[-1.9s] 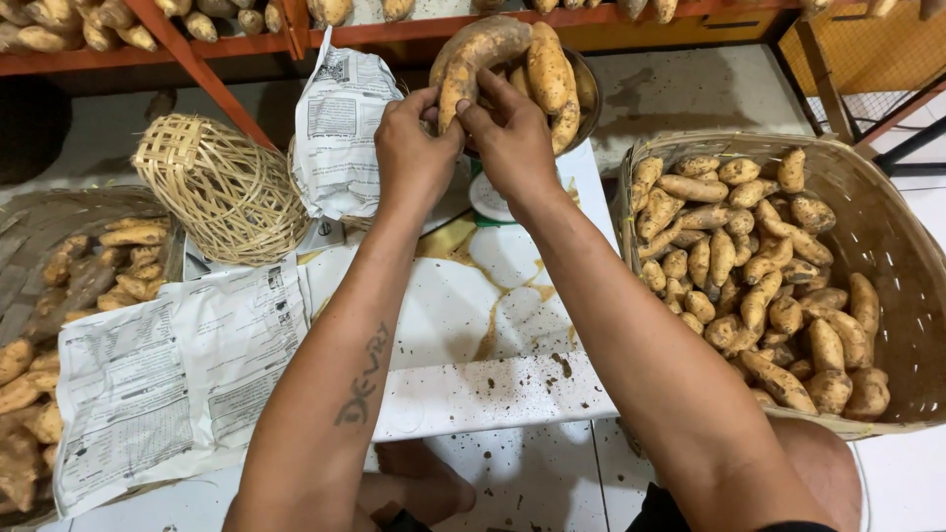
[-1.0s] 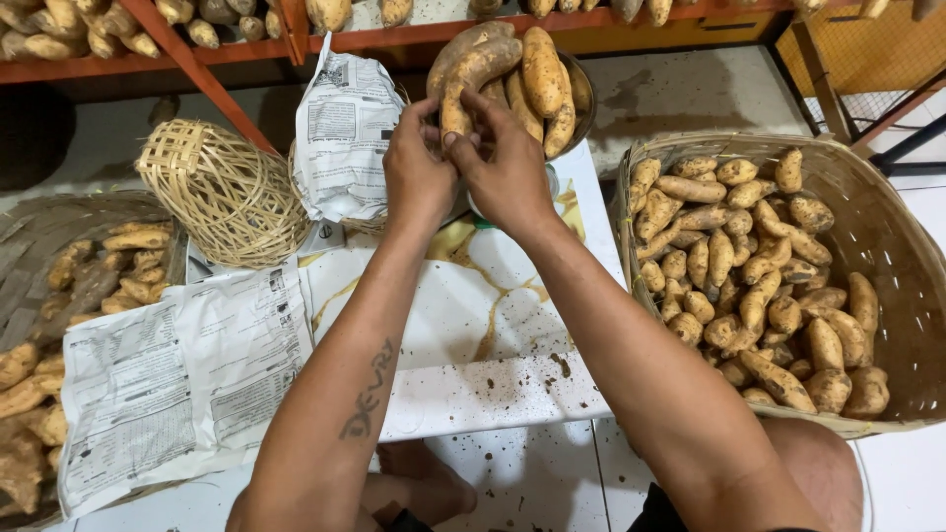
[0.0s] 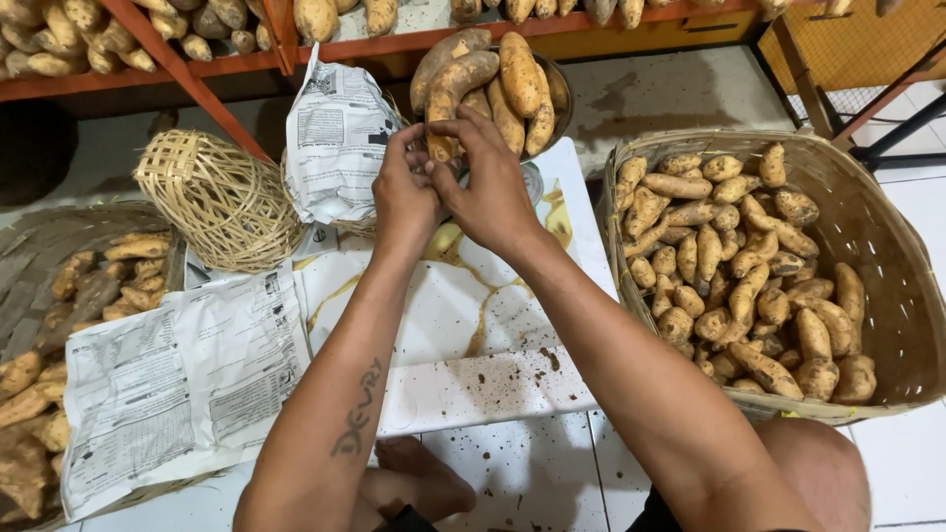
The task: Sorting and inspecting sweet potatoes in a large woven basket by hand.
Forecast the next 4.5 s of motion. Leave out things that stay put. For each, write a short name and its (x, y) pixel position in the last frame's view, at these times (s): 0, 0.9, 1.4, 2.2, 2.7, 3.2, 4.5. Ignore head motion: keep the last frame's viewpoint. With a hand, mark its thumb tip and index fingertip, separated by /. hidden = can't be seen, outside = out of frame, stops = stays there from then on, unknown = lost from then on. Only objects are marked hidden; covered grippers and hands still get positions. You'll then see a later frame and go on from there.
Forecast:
long curved sweet potato: (451, 84) (527, 45) (574, 63) (563, 81) (564, 82) (567, 82) (586, 103)
left hand: (450, 166)/(421, 129) (479, 151)/(494, 120) (522, 123)/(523, 74) (545, 138)/(535, 107) (544, 152)/(533, 114) (556, 135)/(547, 97) (695, 303)/(693, 294)
right hand: (435, 161)/(432, 125) (511, 85)/(539, 58) (571, 73)/(566, 71) (555, 95)/(581, 75) (556, 99)/(582, 73) (601, 99)/(623, 77) (752, 291)/(745, 272)

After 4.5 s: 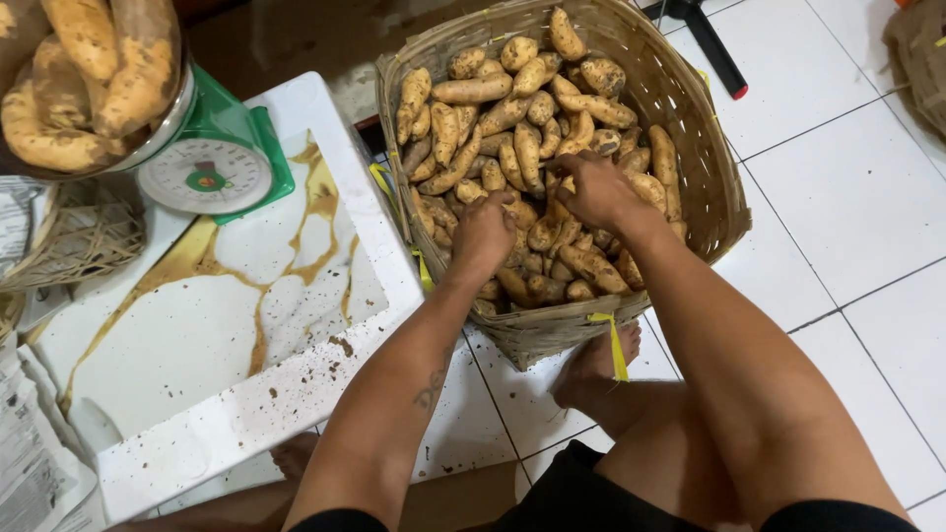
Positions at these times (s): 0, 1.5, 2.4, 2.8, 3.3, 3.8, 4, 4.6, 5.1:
stubby flat yellow sweet potato: hidden (526, 188) (512, 122) (545, 136) (549, 166) (557, 161) (571, 164) (559, 144) (548, 144)
left hand: (511, 219)/(512, 208) (502, 241)/(498, 245) (487, 112)/(476, 100) (499, 115)/(525, 90) (525, 120)/(543, 119) (513, 115)/(541, 119) (596, 153)/(559, 122) (533, 107)/(537, 108) (516, 107)/(524, 111)
right hand: (559, 189)/(553, 169) (534, 200)/(532, 179) (530, 150)/(531, 82) (531, 123)/(528, 91) (560, 117)/(529, 113) (538, 140)/(534, 125) (615, 105)/(573, 123) (552, 123)/(549, 106) unknown

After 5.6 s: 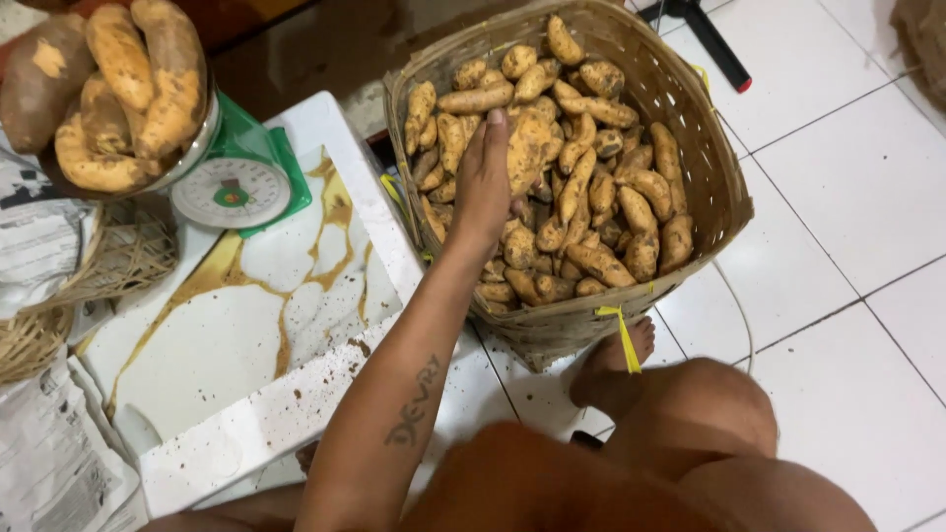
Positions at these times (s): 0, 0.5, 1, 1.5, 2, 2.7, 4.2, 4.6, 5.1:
stubby flat yellow sweet potato: (529, 149) (548, 128) (553, 144) (571, 155) (568, 169) (574, 152) (514, 136) (526, 140) (542, 146)
left hand: (493, 117)/(495, 123) (517, 109)/(541, 102) (524, 119)/(528, 131) (544, 148)/(545, 118) (546, 136)/(548, 123) (577, 140)/(563, 126) (484, 87)/(518, 87) (507, 94)/(534, 88) (536, 111)/(541, 136)

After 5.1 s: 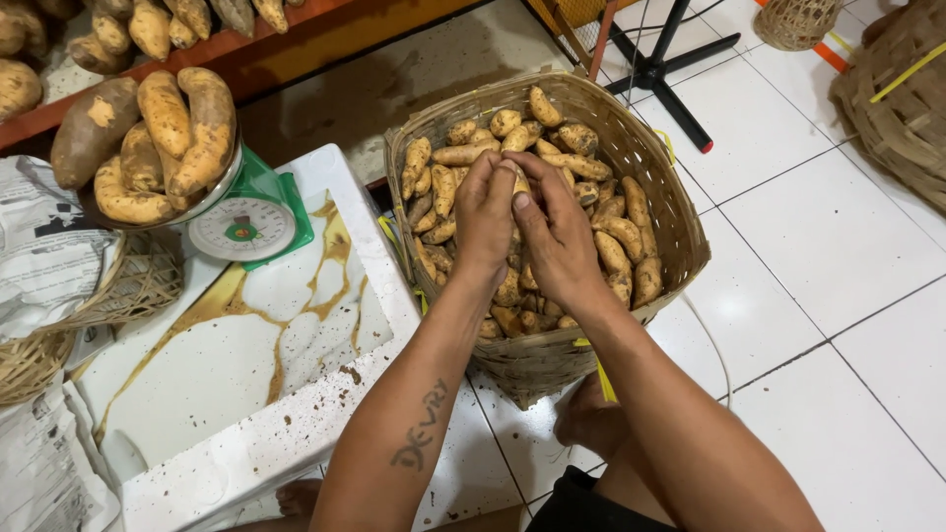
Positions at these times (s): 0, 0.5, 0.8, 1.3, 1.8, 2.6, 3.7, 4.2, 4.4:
stubby flat yellow sweet potato: (517, 192) (524, 205) (538, 216) (539, 218) (520, 220) (541, 215) (534, 208) (540, 208) (527, 202)
left hand: (513, 164)/(518, 184) (503, 169)/(527, 173) (520, 180)/(536, 209) (521, 175)/(554, 189) (512, 166)/(510, 155) (555, 225)/(537, 189) (568, 222)/(533, 186) (566, 229)/(541, 188) (516, 181)/(539, 190)
right hand: (522, 192)/(509, 151) (533, 185)/(507, 162) (548, 190)/(530, 188) (562, 179)/(540, 184) (536, 188)/(511, 173) (580, 170)/(565, 189) (564, 177)/(538, 171) (573, 170)/(557, 181) (538, 183)/(514, 159)

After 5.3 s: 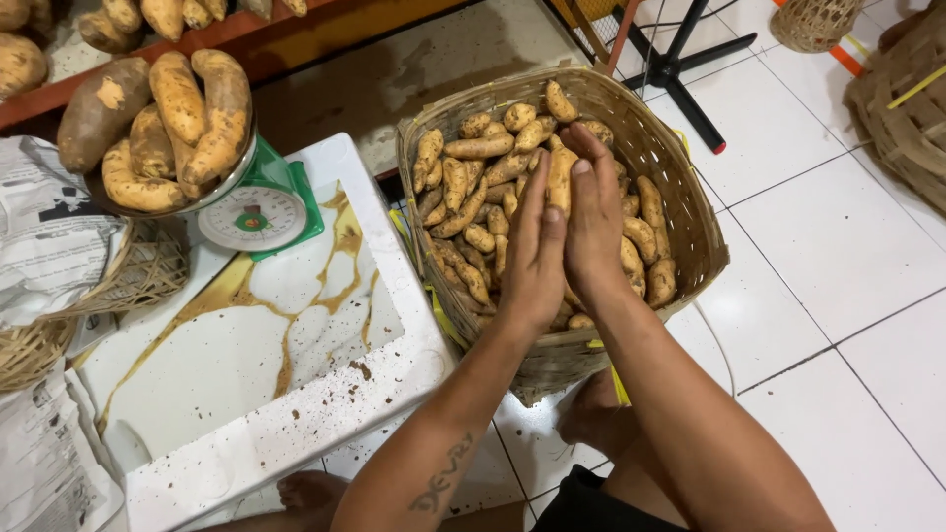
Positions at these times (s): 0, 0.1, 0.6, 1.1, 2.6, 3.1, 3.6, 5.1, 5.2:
stubby flat yellow sweet potato: (560, 180) (565, 181) (568, 158) (552, 157) (548, 189) (543, 196) (531, 171) (522, 189) (523, 201)
left hand: (553, 202)/(548, 155) (568, 201)/(560, 147) (574, 192)/(546, 140) (549, 184)/(517, 143) (539, 135)/(519, 131) (538, 170)/(520, 166) (536, 173)/(513, 149) (487, 166)/(491, 133) (493, 191)/(500, 175)
right hand: (582, 168)/(576, 128) (576, 175)/(571, 142) (565, 165)/(586, 126) (546, 176)/(572, 117) (589, 169)/(547, 151) (577, 169)/(542, 140) (565, 181)/(546, 130) (516, 202)/(513, 164) (554, 191)/(527, 161)

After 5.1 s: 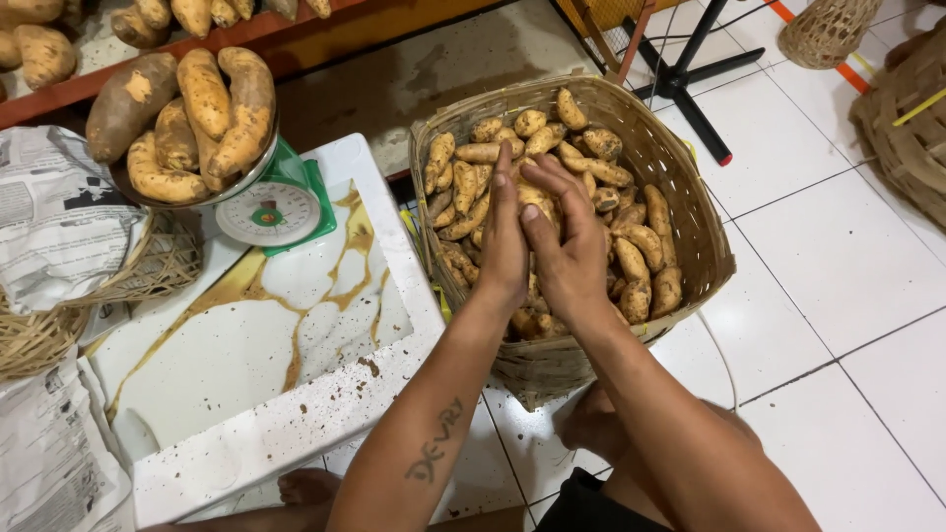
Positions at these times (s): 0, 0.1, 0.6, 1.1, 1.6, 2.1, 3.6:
stubby flat yellow sweet potato: (532, 195) (533, 207) (548, 182) (534, 176) (534, 188) (551, 195) (571, 187)
left hand: (500, 172)/(503, 140) (504, 196)/(510, 181) (524, 177)/(524, 160) (513, 170)/(525, 160) (518, 182)/(528, 167) (536, 203)/(542, 182) (571, 215)/(552, 162)
right hand: (527, 208)/(524, 170) (564, 198)/(538, 168) (592, 186)/(565, 153) (544, 206)/(551, 147) (538, 214)/(536, 157) (561, 198)/(556, 145) (570, 197)/(571, 142)

